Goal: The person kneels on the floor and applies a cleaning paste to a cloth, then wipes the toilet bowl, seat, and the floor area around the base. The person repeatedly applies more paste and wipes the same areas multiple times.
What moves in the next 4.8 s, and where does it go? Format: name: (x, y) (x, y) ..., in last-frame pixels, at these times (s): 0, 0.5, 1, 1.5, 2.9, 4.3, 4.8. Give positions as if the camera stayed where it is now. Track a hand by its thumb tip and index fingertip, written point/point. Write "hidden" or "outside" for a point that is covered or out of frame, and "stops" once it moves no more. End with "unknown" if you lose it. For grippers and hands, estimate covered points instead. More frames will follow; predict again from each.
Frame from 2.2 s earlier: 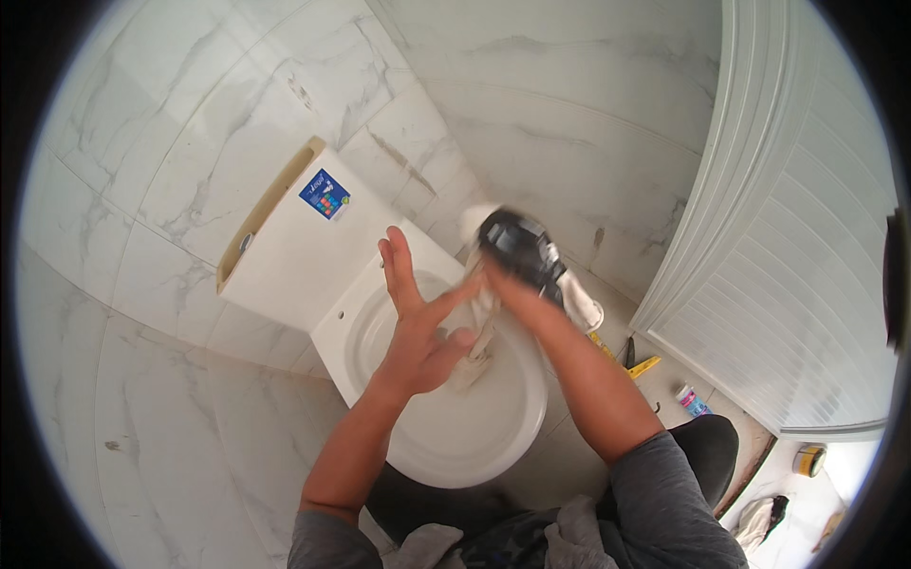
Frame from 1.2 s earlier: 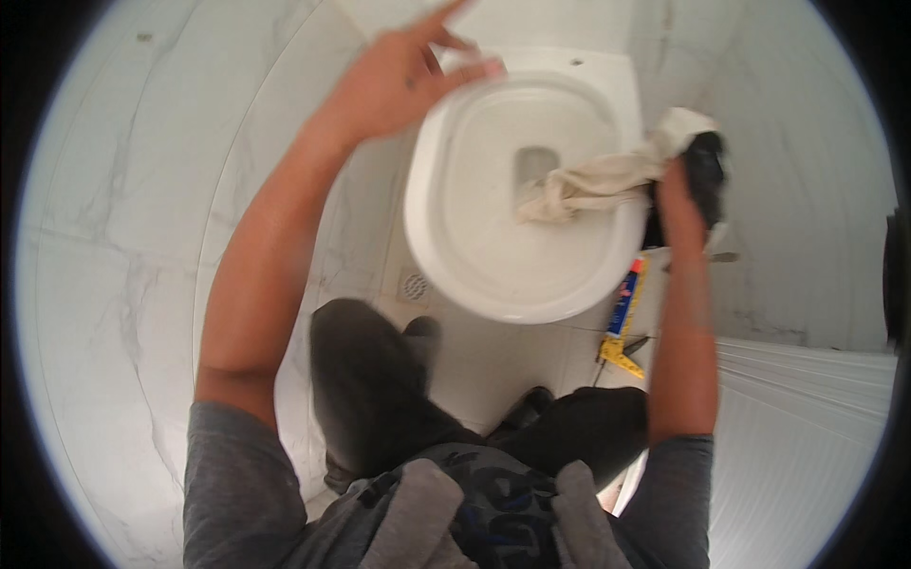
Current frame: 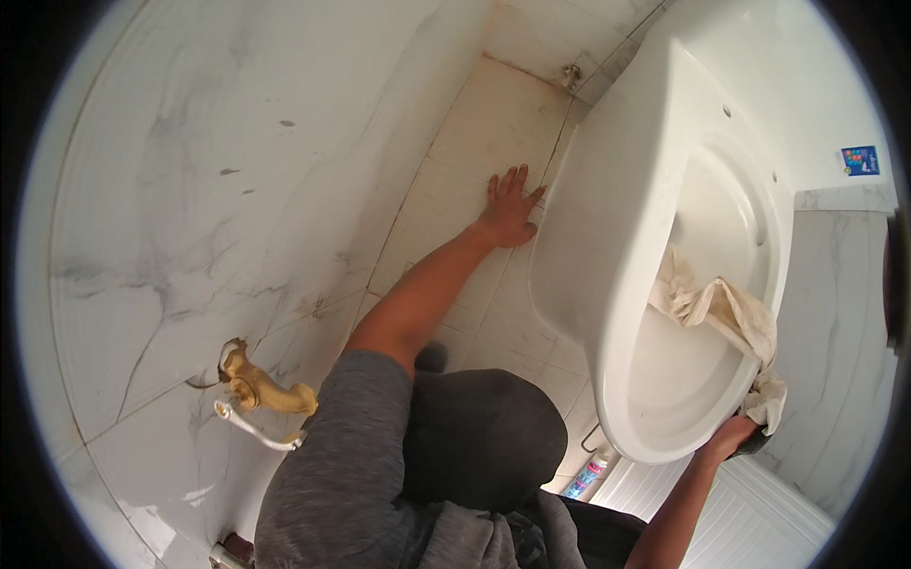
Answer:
beige and black cloth bundle: (746, 334) (747, 334) (745, 332) (737, 327) (748, 410) (745, 412) (742, 405)
left hand: (530, 228)/(541, 189) (532, 227)/(547, 195) (526, 245)/(538, 222) (518, 158)/(523, 145) (578, 133)/(598, 128) (566, 125)/(581, 130) (551, 123)/(570, 117)
right hand: (759, 404)/(759, 387) (755, 411)/(756, 396) (751, 407)/(756, 396) (752, 406)/(758, 395) (741, 444)/(744, 443) (745, 455)/(744, 449) (744, 460)/(743, 448)

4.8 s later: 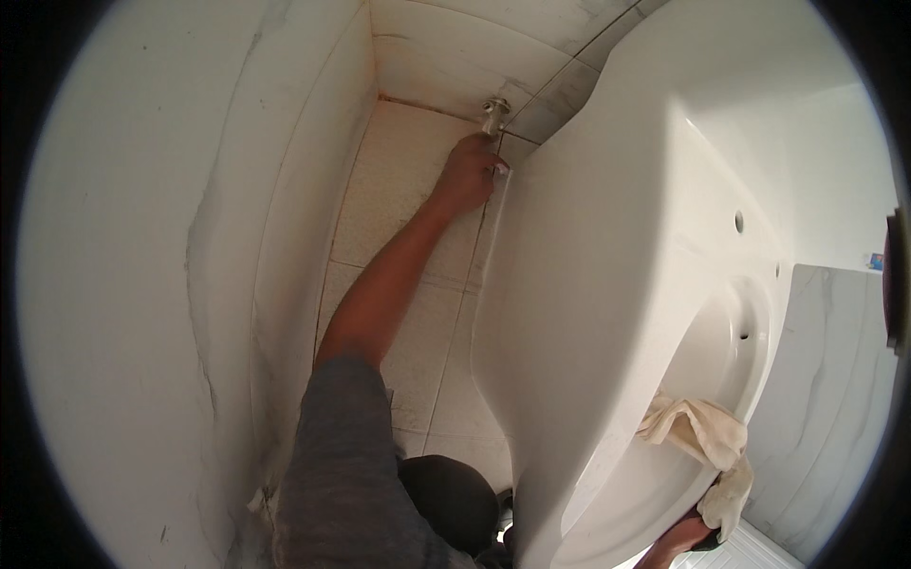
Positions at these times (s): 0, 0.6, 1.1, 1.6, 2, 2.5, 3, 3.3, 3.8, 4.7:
beige and black cloth bundle: (715, 450) (715, 447) (717, 449) (719, 453) (721, 456) (726, 449) (723, 436) (722, 427) (697, 420) (747, 490)
left hand: (480, 168)/(502, 155) (498, 163)/(527, 157) (499, 165)/(518, 164) (521, 164)/(539, 155) (512, 162)/(530, 156) (491, 164)/(516, 165) (492, 171)/(516, 163) (478, 192)/(490, 181) (400, 157)/(389, 94) (768, 519)/(775, 512)
right hand: (715, 505)/(716, 489) (714, 512)/(716, 491) (719, 508)/(721, 491) (718, 506)/(723, 491) (719, 506)/(724, 491) (721, 501)/(727, 487) (721, 492)/(729, 477) (721, 489)/(730, 474) (686, 463)/(702, 446) (729, 513)/(726, 483)

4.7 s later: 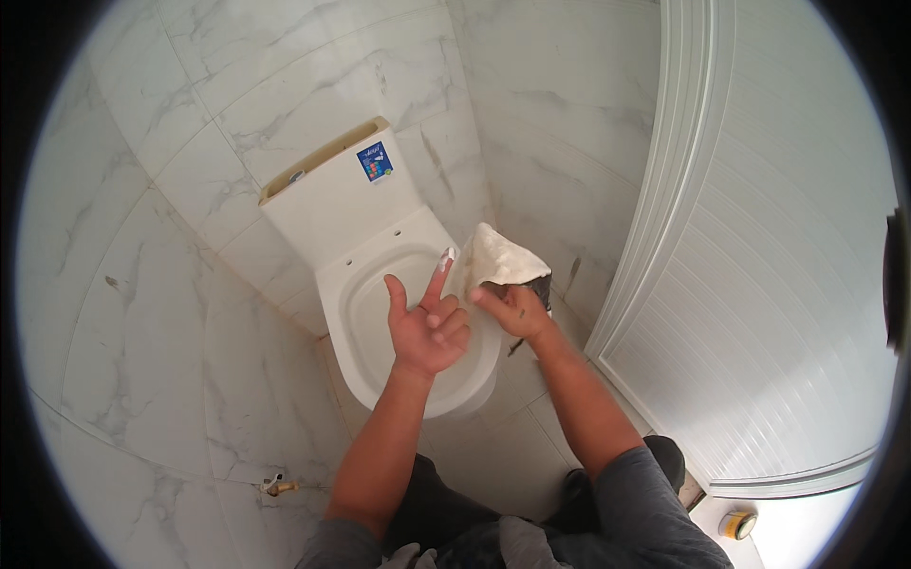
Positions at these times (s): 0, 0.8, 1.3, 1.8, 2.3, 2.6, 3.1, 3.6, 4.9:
beige and black cloth bundle: (507, 267) (481, 284) (490, 260) (482, 292) (489, 300) (483, 303) (492, 274) (479, 242) (240, 404)
left hand: (387, 277)/(447, 254) (333, 302)/(399, 263) (435, 313)/(470, 299) (424, 325)/(434, 270) (413, 322)/(443, 266) (404, 302)/(457, 279) (472, 303)/(472, 301) (410, 290)/(396, 311) (254, 466)/(242, 457)
right hand: (467, 292)/(473, 289) (431, 305)/(434, 280) (451, 246)/(463, 243) (449, 287)/(448, 272) (475, 265)/(471, 281) (458, 277)/(454, 293) (466, 257)/(471, 268) (454, 234)/(445, 228) (588, 359)/(596, 366)

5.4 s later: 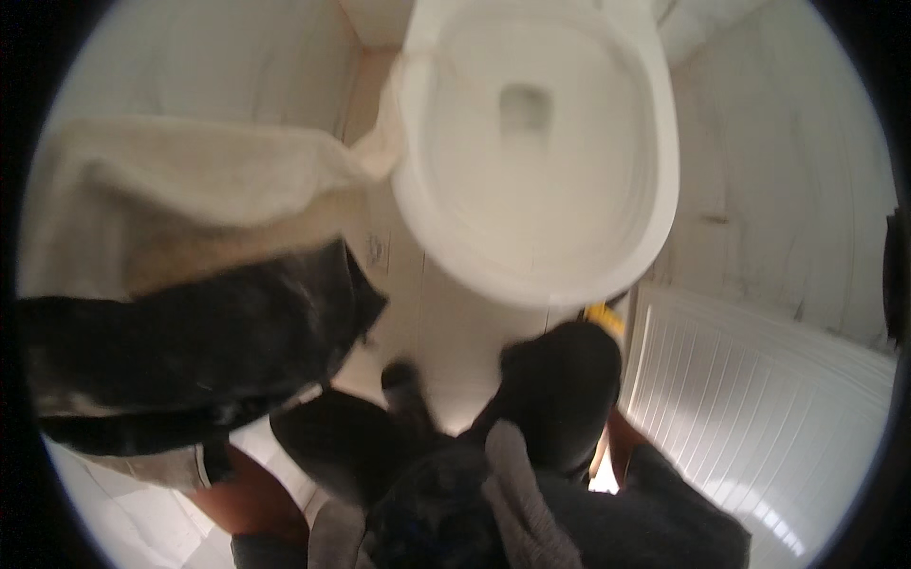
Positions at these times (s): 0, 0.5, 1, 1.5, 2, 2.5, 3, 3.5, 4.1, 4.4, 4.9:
beige and black cloth bundle: (192, 277) (224, 325) (193, 342) (272, 306) (320, 285) (340, 285) (374, 236) stops
white, blue and pink sealant tube: hidden hidden hidden hidden hidden hidden hidden hidden (551, 316) (438, 273) (354, 235)
left hand: (197, 383)/(184, 370) (235, 405)/(221, 396) (213, 419)/(198, 407) (257, 313)/(244, 292) (309, 288)/(294, 269) (343, 284)/(350, 279) (364, 352)/(360, 359) (410, 207)/(408, 203) (376, 223)/(373, 221) (379, 245)/(378, 241) (373, 232)/(366, 215)
right hand: (578, 406)/(586, 410) (591, 403)/(597, 409) (593, 401)/(594, 411) (593, 406)/(595, 409) (602, 424)/(605, 426) (616, 416)/(621, 416) (606, 422)/(612, 421) (599, 400)/(607, 396) (566, 343)/(559, 309) (432, 298)/(455, 268) (354, 260)/(362, 233)

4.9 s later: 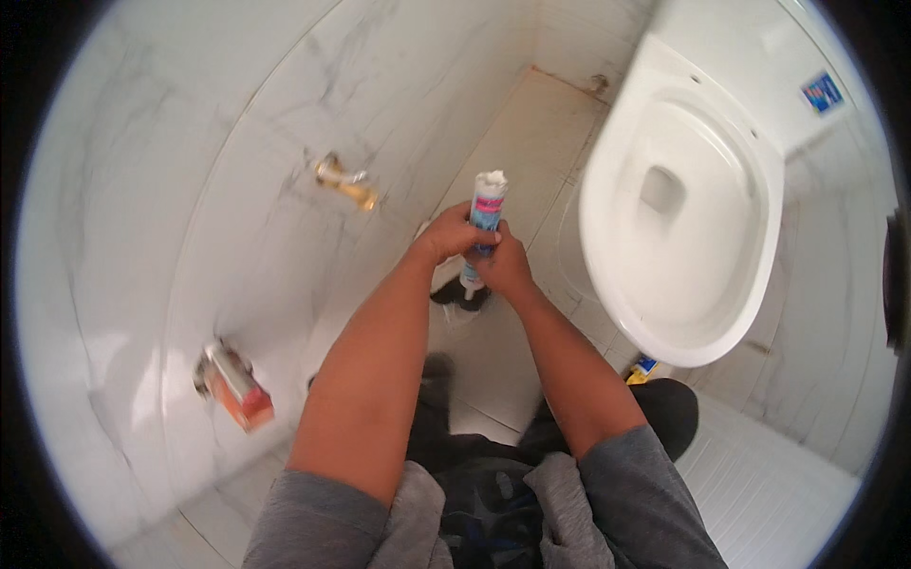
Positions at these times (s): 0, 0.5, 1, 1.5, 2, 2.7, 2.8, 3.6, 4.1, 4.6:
white, blue and pink sealant tube: (483, 230) (469, 249) (461, 256) (463, 253) (459, 253) (454, 253) (451, 253) (454, 252) (454, 258) (465, 249)
left hand: (501, 237)/(494, 218) (494, 250)/(463, 235) (480, 260)/(465, 245) (483, 269)/(469, 251) (477, 272)/(465, 256) (473, 275)/(465, 247) (471, 275)/(463, 248) (472, 272)/(465, 243) (469, 267)/(461, 246) (485, 250)/(469, 232)
right hand: (464, 251)/(482, 232) (522, 231)/(532, 231) (591, 139)/(608, 132) (614, 126)/(635, 116) (613, 136)/(632, 125) (592, 154)/(610, 141) (590, 157)/(607, 144) (575, 177)/(592, 166) (559, 204)/(575, 193) (532, 249)/(525, 215)

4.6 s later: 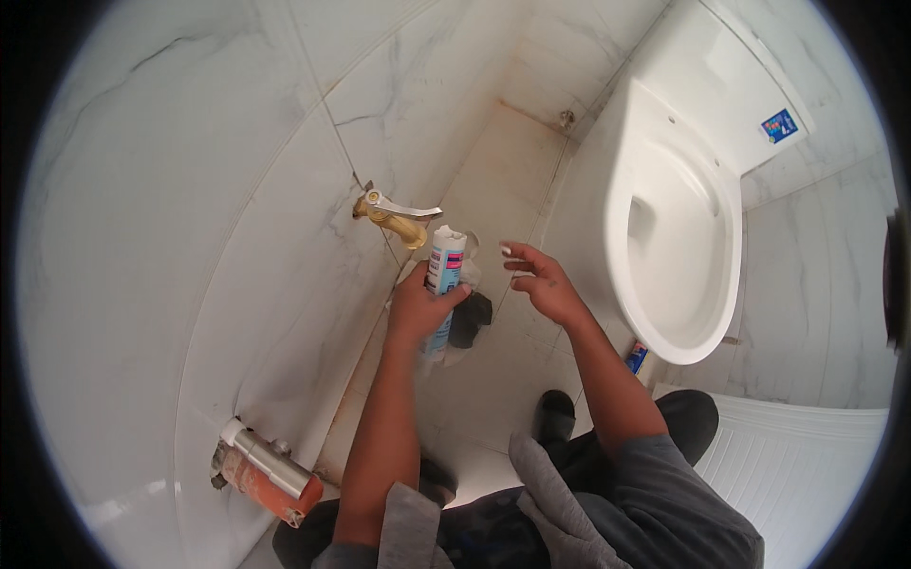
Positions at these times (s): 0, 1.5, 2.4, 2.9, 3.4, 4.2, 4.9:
white, blue and pink sealant tube: (443, 290) (428, 287) (422, 289) (426, 282) (431, 288) (440, 290) (428, 294)
left hand: (466, 289)/(444, 272) (444, 301)/(423, 285) (441, 301)/(419, 283) (448, 295)/(430, 279) (453, 282)/(430, 264) (456, 296)/(436, 270) (441, 303)/(422, 285)
right hand: (513, 284)/(500, 250) (546, 194)/(560, 177) (545, 193)/(551, 195) (540, 203)/(545, 205) (491, 240)/(493, 231) (486, 278)/(479, 246) (537, 216)/(563, 201)

